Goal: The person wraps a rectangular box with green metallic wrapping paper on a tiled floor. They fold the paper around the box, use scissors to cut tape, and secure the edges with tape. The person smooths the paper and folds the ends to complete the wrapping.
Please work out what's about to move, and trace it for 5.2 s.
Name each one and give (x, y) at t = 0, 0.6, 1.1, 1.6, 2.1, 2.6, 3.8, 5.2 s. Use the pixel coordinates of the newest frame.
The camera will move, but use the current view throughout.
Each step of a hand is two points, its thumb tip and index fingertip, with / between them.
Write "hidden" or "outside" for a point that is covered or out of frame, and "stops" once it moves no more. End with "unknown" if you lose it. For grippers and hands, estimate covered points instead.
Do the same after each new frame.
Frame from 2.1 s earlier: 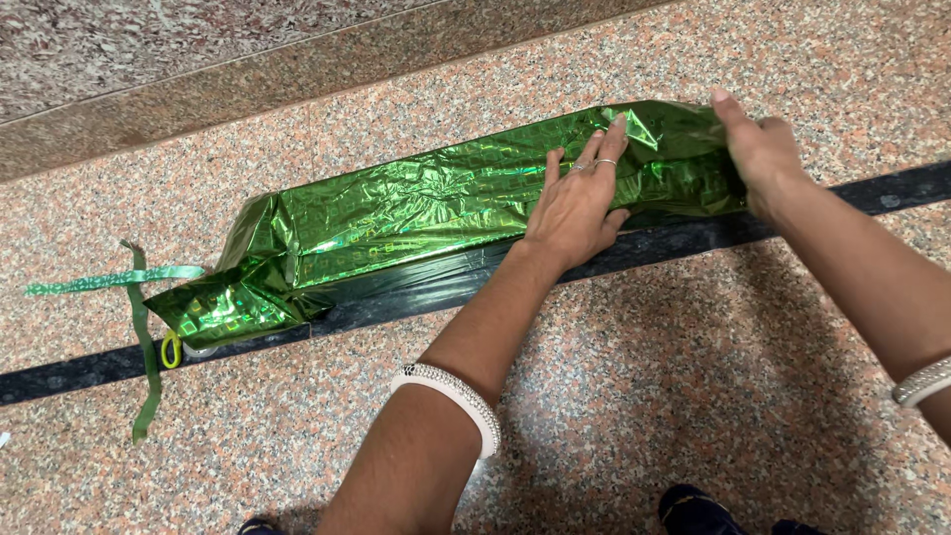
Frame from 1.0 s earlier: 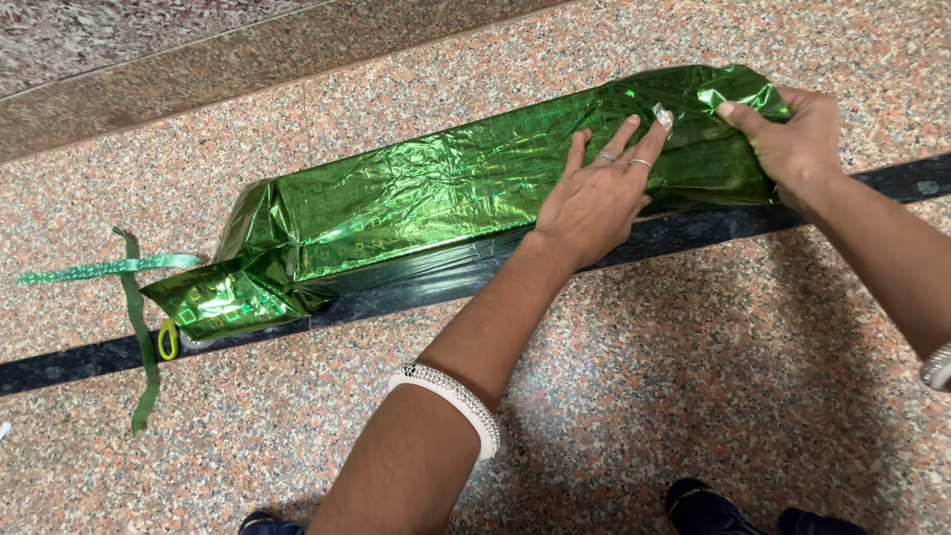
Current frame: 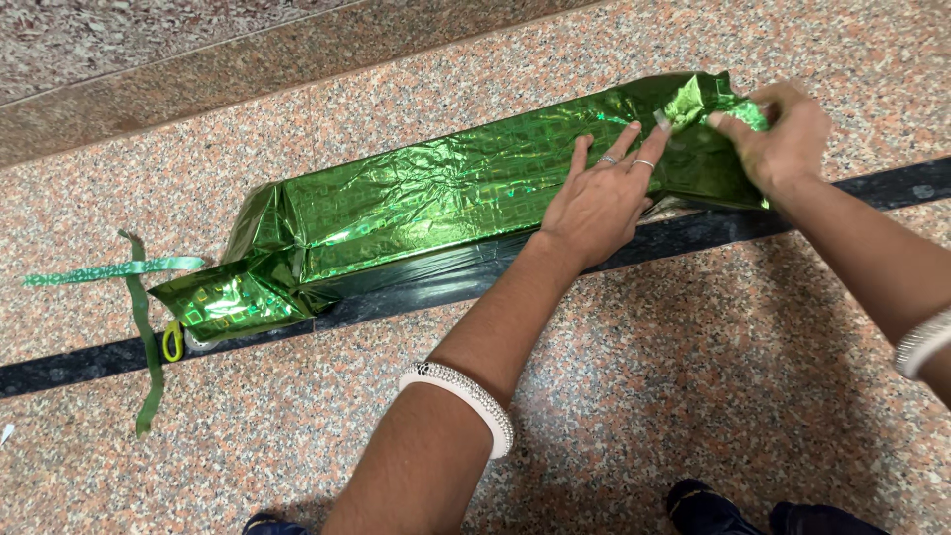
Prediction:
small piece of clear tape: (661, 119) (670, 129) (678, 128) (656, 144) (646, 151) (647, 141) (649, 144) (643, 156)
left hand: (641, 201)/(659, 121) (643, 203)/(663, 125) (638, 202)/(654, 107) (636, 196)/(627, 98) (617, 174)/(636, 83) (607, 150)/(624, 54) (621, 167)/(635, 59) (620, 164)/(627, 62)
right hand: (716, 120)/(752, 103) (689, 120)/(650, 87) (695, 119)/(690, 114) (663, 149)/(667, 139) (664, 153)/(663, 147) (657, 142)/(657, 136) (663, 148)/(666, 142) (650, 150)/(649, 134)

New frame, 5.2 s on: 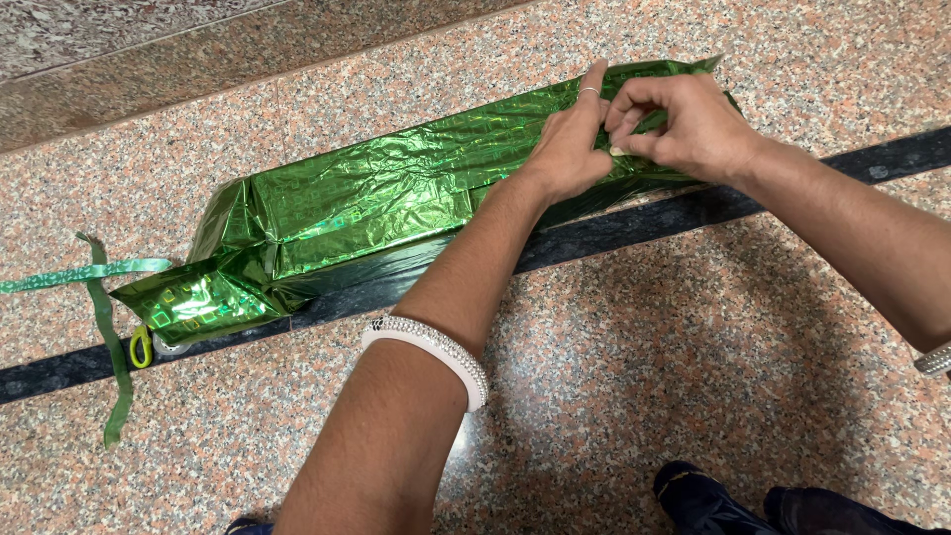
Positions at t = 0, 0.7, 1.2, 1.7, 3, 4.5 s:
small piece of clear tape: (615, 150) (608, 130) (606, 139) hidden hidden hidden
left hand: (594, 159)/(597, 59) (600, 118)/(590, 21) (560, 125)/(572, 35) (548, 160)/(513, 102) (608, 201)/(561, 110) (609, 253)/(600, 132)
right hand: (622, 144)/(620, 129) (613, 134)/(626, 98) (631, 93)/(637, 80) (570, 173)/(595, 103) (628, 129)/(624, 77) (653, 206)/(611, 141)

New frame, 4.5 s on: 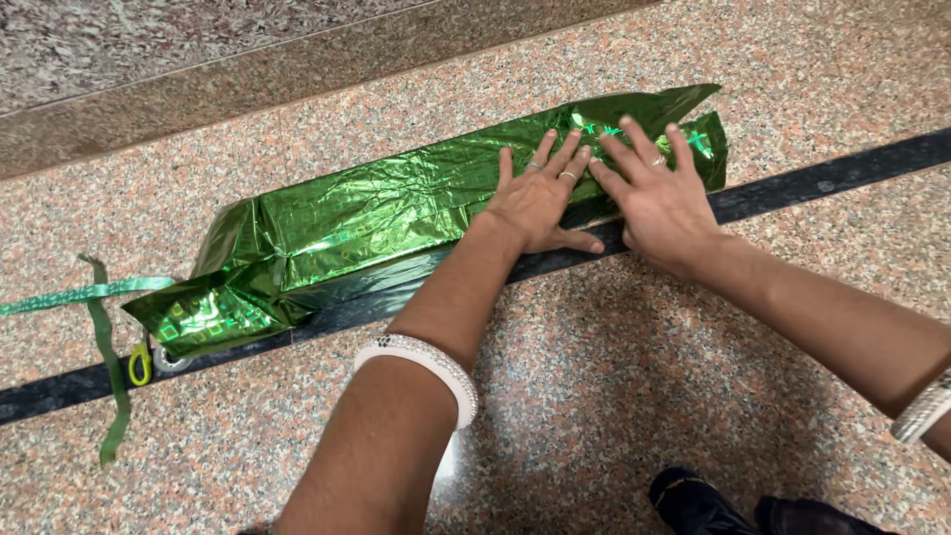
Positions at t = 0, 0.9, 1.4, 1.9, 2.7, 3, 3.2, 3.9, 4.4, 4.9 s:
box wrapped in green metallic paper: (438, 217) (444, 214) (454, 208) (453, 206) (451, 208) (460, 208) (465, 220) (463, 231) (461, 256) (474, 250)
left hand: (597, 259)/(586, 147) (600, 258)/(575, 147) (517, 252)/(484, 139) (480, 252)/(464, 126) (452, 206)/(468, 147) (494, 227)/(476, 135) (504, 245)/(485, 159) (475, 265)/(435, 210) (443, 262)/(415, 205) (448, 282)/(426, 178)
right hand: (637, 215)/(596, 156) (627, 223)/(587, 163) (603, 230)/(569, 148) (597, 224)/(565, 149) (578, 226)/(566, 136) (577, 246)/(560, 121) (575, 250)/(550, 137) (549, 240)/(482, 132) (564, 260)/(502, 165) (583, 252)/(511, 148)

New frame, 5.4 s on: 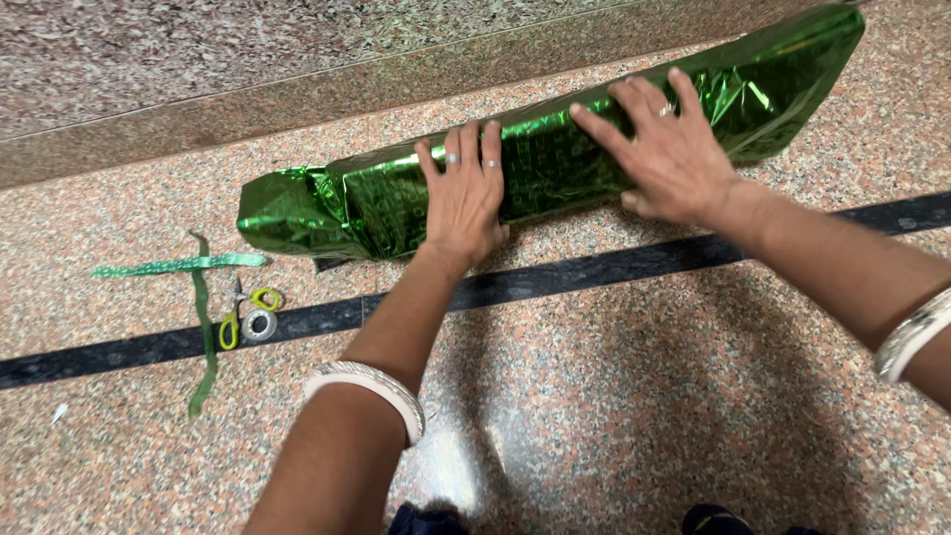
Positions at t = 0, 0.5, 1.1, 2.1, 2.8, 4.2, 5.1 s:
box wrapped in green metallic paper: (528, 166) (521, 189) (531, 199) (522, 222) (514, 244) (521, 230) (524, 231)
left hand: (504, 235)/(487, 123) (484, 244)/(502, 186) (526, 251)/(521, 122) (691, 156)/(649, 134) (728, 137)/(690, 114) (741, 119)/(706, 119) (740, 123)/(686, 121)
right hand: (626, 208)/(579, 109) (631, 224)/(587, 161) (671, 253)/(655, 159) (801, 189)/(795, 188) (830, 194)/(830, 192) (793, 183)/(803, 199) (887, 160)/(820, 191)

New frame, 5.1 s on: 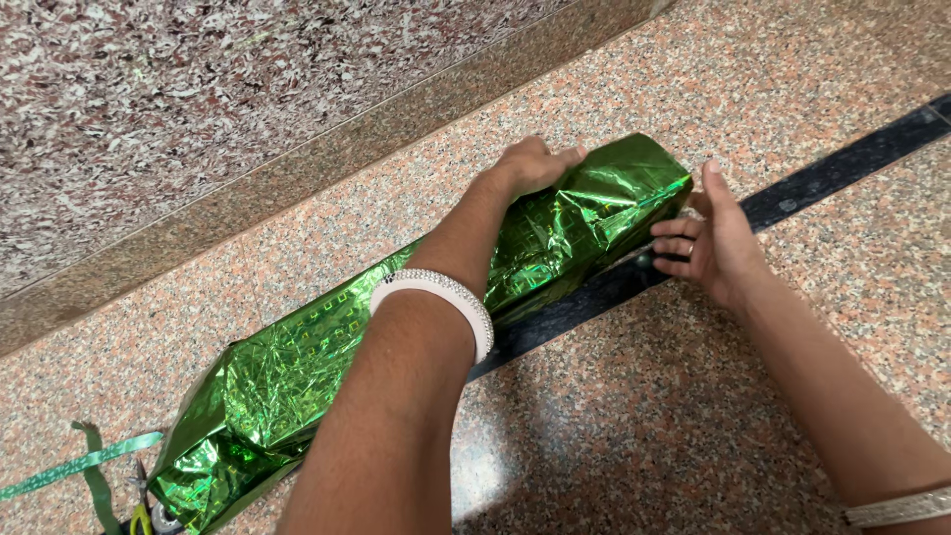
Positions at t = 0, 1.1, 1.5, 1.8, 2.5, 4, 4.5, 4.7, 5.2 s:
left hand: (585, 151)/(542, 154) (589, 154)/(572, 139) (585, 167)/(541, 131) (586, 168)/(552, 141) (599, 187)/(552, 168) (581, 180)/(550, 157) (586, 177)/(551, 153) (597, 167)/(558, 151) (603, 174)/(554, 154)
right hand: (711, 167)/(672, 200) (640, 180)/(641, 183) (650, 175)/(640, 186) (635, 194)/(631, 210) (635, 205)/(614, 207) (622, 214)/(602, 217) (617, 213)/(601, 218) (624, 203)/(607, 209) (627, 205)/(612, 213)

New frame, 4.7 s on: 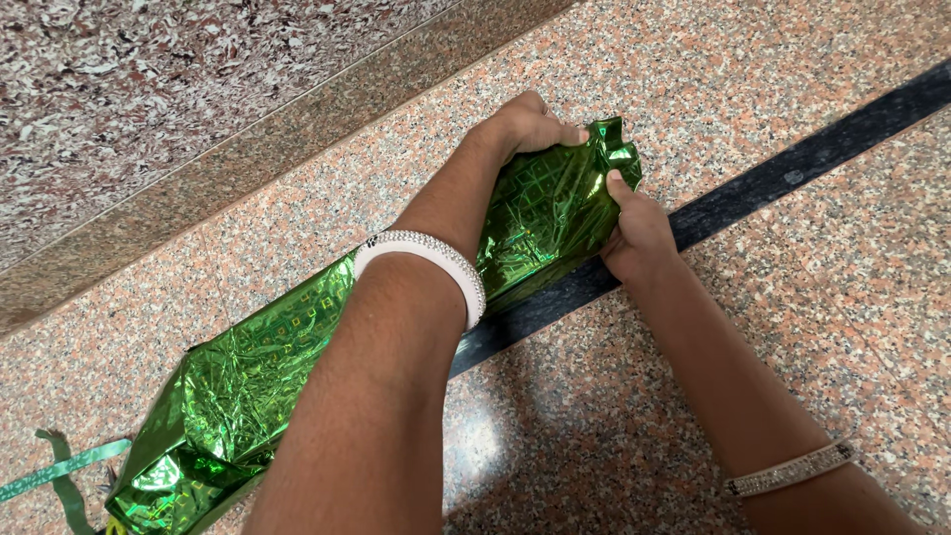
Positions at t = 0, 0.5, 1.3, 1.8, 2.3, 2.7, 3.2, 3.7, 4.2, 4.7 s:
left hand: (586, 134)/(545, 118) (593, 142)/(541, 121) (578, 152)/(529, 118) (566, 163)/(534, 134) (565, 159)/(530, 136) (553, 171)/(523, 142) (550, 171)/(519, 146) (574, 140)/(533, 117) stops
right hand: (617, 174)/(599, 181) (620, 176)/(604, 185) (604, 182)/(593, 194) (599, 188)/(595, 203) (584, 211)/(591, 229) (570, 223)/(571, 245) (560, 225)/(565, 250) (613, 193)/(606, 204) (624, 199)/(601, 194) (610, 200)/(595, 199)

